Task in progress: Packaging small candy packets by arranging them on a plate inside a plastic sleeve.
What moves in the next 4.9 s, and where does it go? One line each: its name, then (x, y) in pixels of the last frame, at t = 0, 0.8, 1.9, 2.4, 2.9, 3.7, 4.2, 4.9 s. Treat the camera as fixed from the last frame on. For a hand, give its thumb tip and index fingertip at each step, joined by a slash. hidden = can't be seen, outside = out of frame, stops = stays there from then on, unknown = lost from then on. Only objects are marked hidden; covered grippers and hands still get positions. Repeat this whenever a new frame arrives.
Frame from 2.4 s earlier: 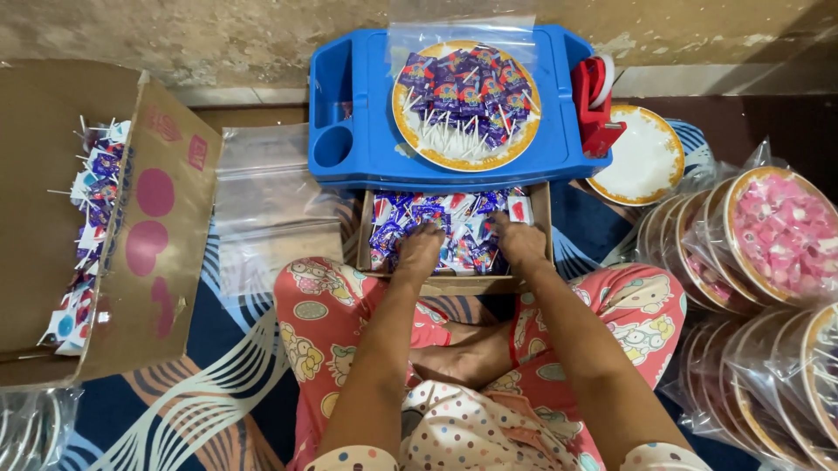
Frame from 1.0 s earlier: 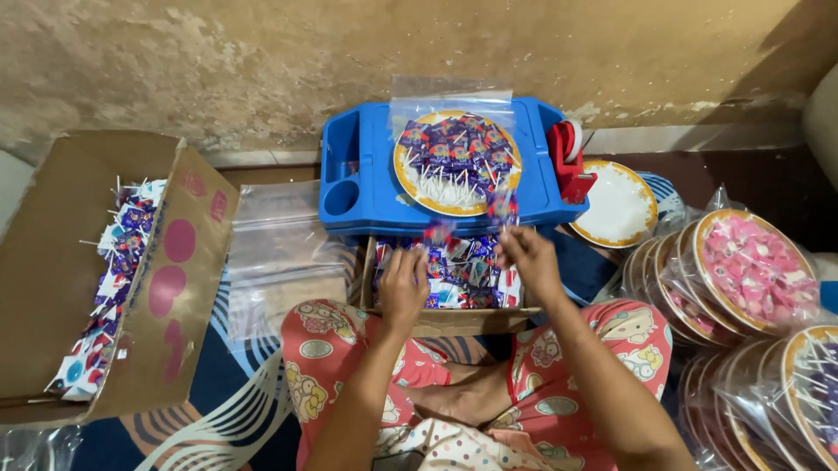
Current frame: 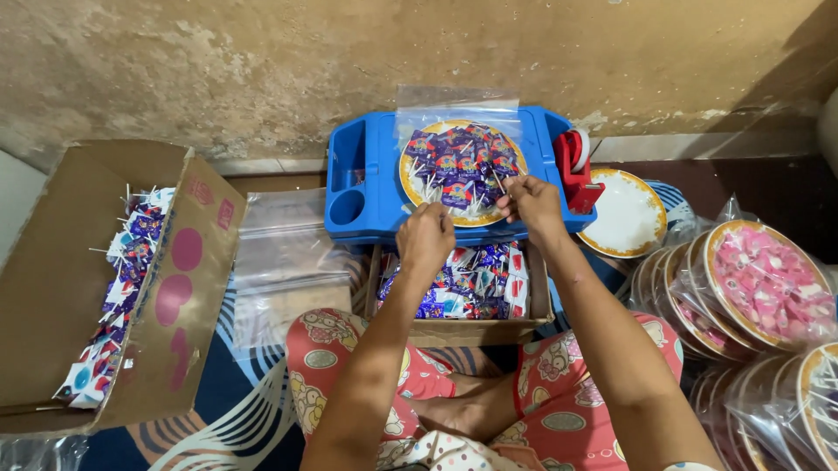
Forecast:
purple-wrapped lollipop: (456, 194) (439, 169) (444, 189) (440, 168) (434, 168) hidden hidden hidden
purple-wrapped lollipop: (492, 170) (487, 166) (476, 168) (478, 168) (476, 167) hidden hidden hidden
left hand: (448, 219)/(446, 218) (436, 190)/(436, 193) (438, 215)/(440, 216) (439, 191)/(439, 192) (402, 212)/(400, 220) (441, 319)/(447, 310) (426, 311)/(421, 295) (428, 289)/(428, 280)
right hand: (508, 182)/(506, 183) (491, 180)/(489, 183) (495, 176)/(490, 178) (492, 176)/(491, 182) (522, 209)/(523, 219) (502, 279)/(491, 275) (499, 281)/(493, 277) (505, 267)/(511, 268)

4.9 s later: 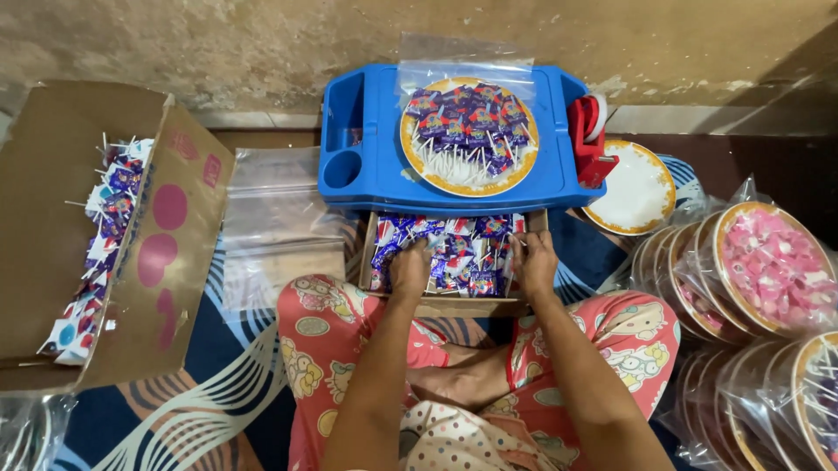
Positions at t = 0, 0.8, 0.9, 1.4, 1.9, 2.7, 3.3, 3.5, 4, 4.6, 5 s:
purple-wrapped lollipop: hidden hidden hidden hidden (419, 231) (410, 181) (432, 169) (456, 165) (478, 146) (476, 139) (456, 132)
purple-wrapped lollipop: hidden hidden hidden hidden hidden (525, 161) (508, 154) (506, 155) (507, 158) (504, 159) (488, 144)
left hand: (428, 256)/(428, 247) (434, 276)/(442, 269) (439, 287)/(446, 279) (436, 270)/(436, 266) (429, 259)/(426, 243) (405, 205)/(406, 215) (437, 201)/(436, 203) (455, 193)/(455, 190) (474, 165)/(479, 163) (472, 155)/(474, 152) (455, 136)/(447, 141)
right hand: (510, 237)/(515, 238) (495, 257)/(499, 254) (496, 257)/(500, 254) (496, 256)/(501, 252) (495, 250)/(499, 246) (535, 190)/(540, 192) (535, 153)/(538, 153) (536, 150)/(536, 150) (528, 147)/(528, 150) (524, 147)/(527, 152) (493, 148)/(500, 152)

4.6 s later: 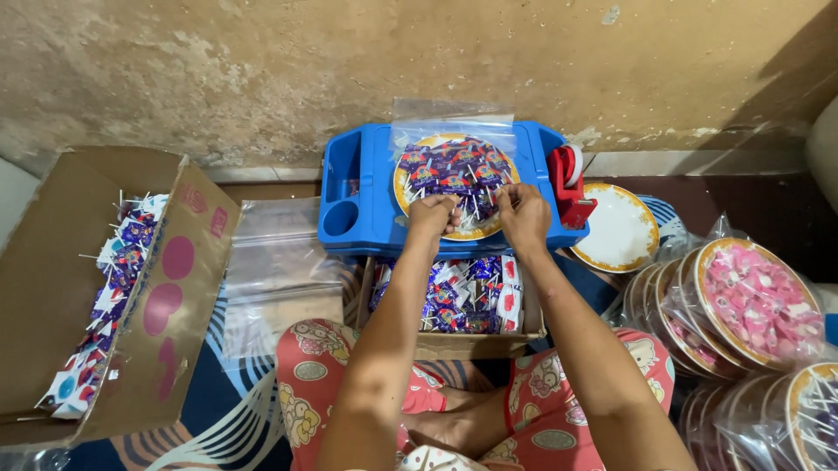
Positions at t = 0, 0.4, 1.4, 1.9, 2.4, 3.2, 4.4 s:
purple-wrapped lollipop: (457, 187) (438, 181) hidden hidden hidden hidden hidden
purple-wrapped lollipop: (483, 204) (467, 191) hidden hidden hidden hidden hidden
left hand: (454, 201)/(456, 199) (437, 185)/(430, 189) (406, 187)/(411, 178) (402, 186)/(407, 182) (403, 204)/(408, 198) (399, 209)/(397, 198) (412, 217)/(407, 207)
right hand: (500, 193)/(503, 197) (472, 195)/(479, 198) (507, 197)/(524, 179) (509, 204)/(514, 204) (500, 220)/(509, 216) (518, 210)/(519, 202) (530, 215)/(527, 229)

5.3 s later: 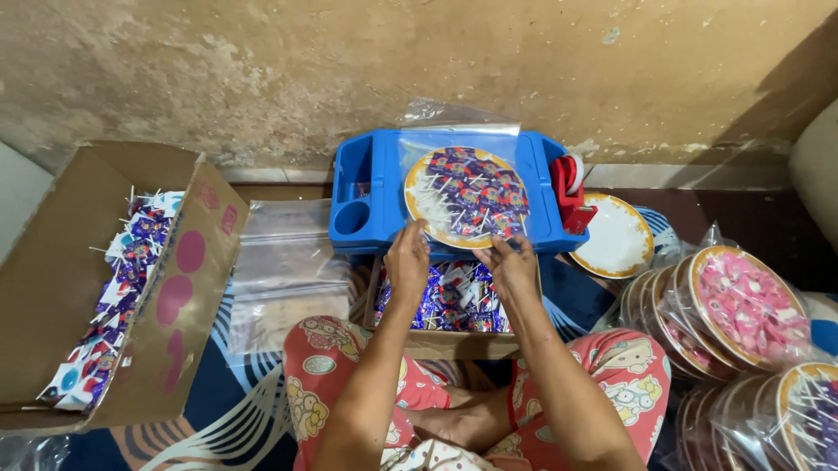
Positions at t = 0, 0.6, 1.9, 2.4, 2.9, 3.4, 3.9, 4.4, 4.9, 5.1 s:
orange-rimmed plate of purple lollipops: (466, 198) (460, 190) (459, 171) (461, 175) (460, 175) (458, 175) (460, 178) (460, 178) (460, 178) (463, 193)
clear plastic sleeve: (461, 177) (452, 180) (456, 201) (463, 210) (466, 212) (465, 213) (465, 209) (463, 207) (464, 210) (465, 219)
left hand: (420, 234)/(428, 224) (410, 259)/(423, 242) (400, 274)/(409, 267) (418, 281)/(420, 270) (417, 286)/(421, 280) (416, 287)/(419, 285) (407, 279)/(411, 280) (405, 286)/(402, 279) (401, 285)/(406, 289) (394, 299)/(401, 304)
right hand: (496, 237)/(513, 234) (486, 226)/(501, 226) (486, 210)/(501, 208) (499, 214)/(506, 207) (467, 210)/(481, 206) (462, 209)/(468, 196) (507, 302)/(506, 301) (533, 289)/(559, 264) (545, 271)/(532, 263) (553, 283)/(537, 279)

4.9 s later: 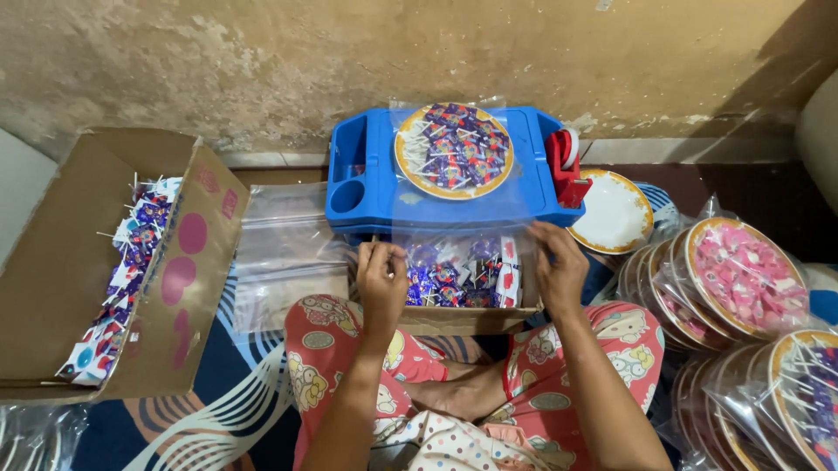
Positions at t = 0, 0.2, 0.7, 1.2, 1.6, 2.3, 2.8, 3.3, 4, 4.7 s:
orange-rimmed plate of purple lollipops: (454, 150) (456, 163) (463, 176) (465, 175) (467, 178) (476, 174) (491, 198) (498, 235) (547, 255) outside
clear plastic sleeve: (458, 181) (459, 190) (462, 212) (463, 210) (466, 213) (468, 199) (490, 198) (498, 231) (543, 251) outside
left hand: (398, 257)/(402, 259) (391, 268)/(397, 273) (394, 290)/(399, 293) (396, 188)/(385, 182) (410, 163)/(413, 170) (421, 153)/(421, 152) (429, 173)/(426, 171) (435, 201)/(448, 210) (492, 221)/(491, 209) outside
right hand: (539, 240)/(525, 232) (547, 251)/(530, 247) (543, 287)/(532, 281) (538, 205)/(543, 190) (521, 182)/(525, 175) (513, 213)/(492, 209) (502, 230)/(468, 236) (503, 226)/(475, 230) (621, 250)/(591, 242) outside

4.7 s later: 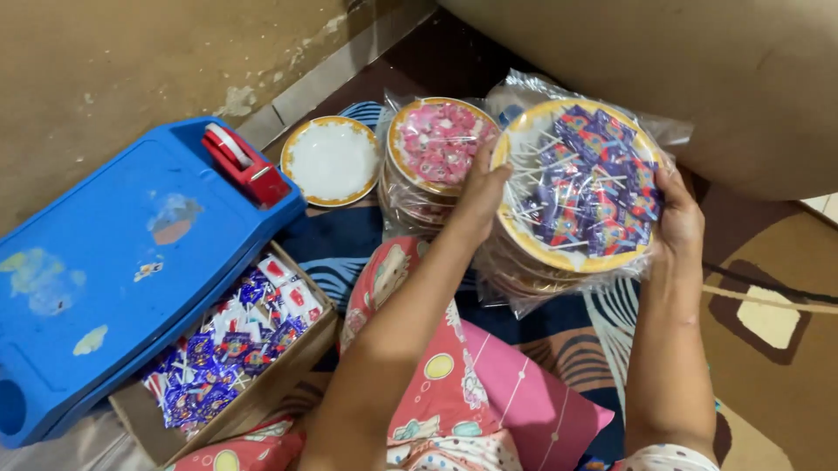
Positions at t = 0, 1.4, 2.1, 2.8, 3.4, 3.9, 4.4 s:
orange-rimmed plate of purple lollipops: (581, 186) (563, 207) (527, 175) stops
clear plastic sleeve: (584, 183) (565, 204) (525, 174) stops
empty white plate with orange rim: (331, 161) (331, 161) (331, 161) (347, 152) (282, 76) (129, 197) (126, 235)
left hand: (510, 167)/(500, 136) (497, 198)/(492, 160) (344, 199)/(331, 196) (348, 174)/(338, 185) (277, 120)/(245, 115) (73, 250)/(61, 244) (93, 285)/(79, 286)
right hand: (655, 171)/(648, 154) (635, 194)/(648, 179) (379, 136)/(373, 133) (380, 160)/(388, 145) (341, 71)/(352, 63) (205, 160)/(212, 135) (202, 195)/(207, 164)

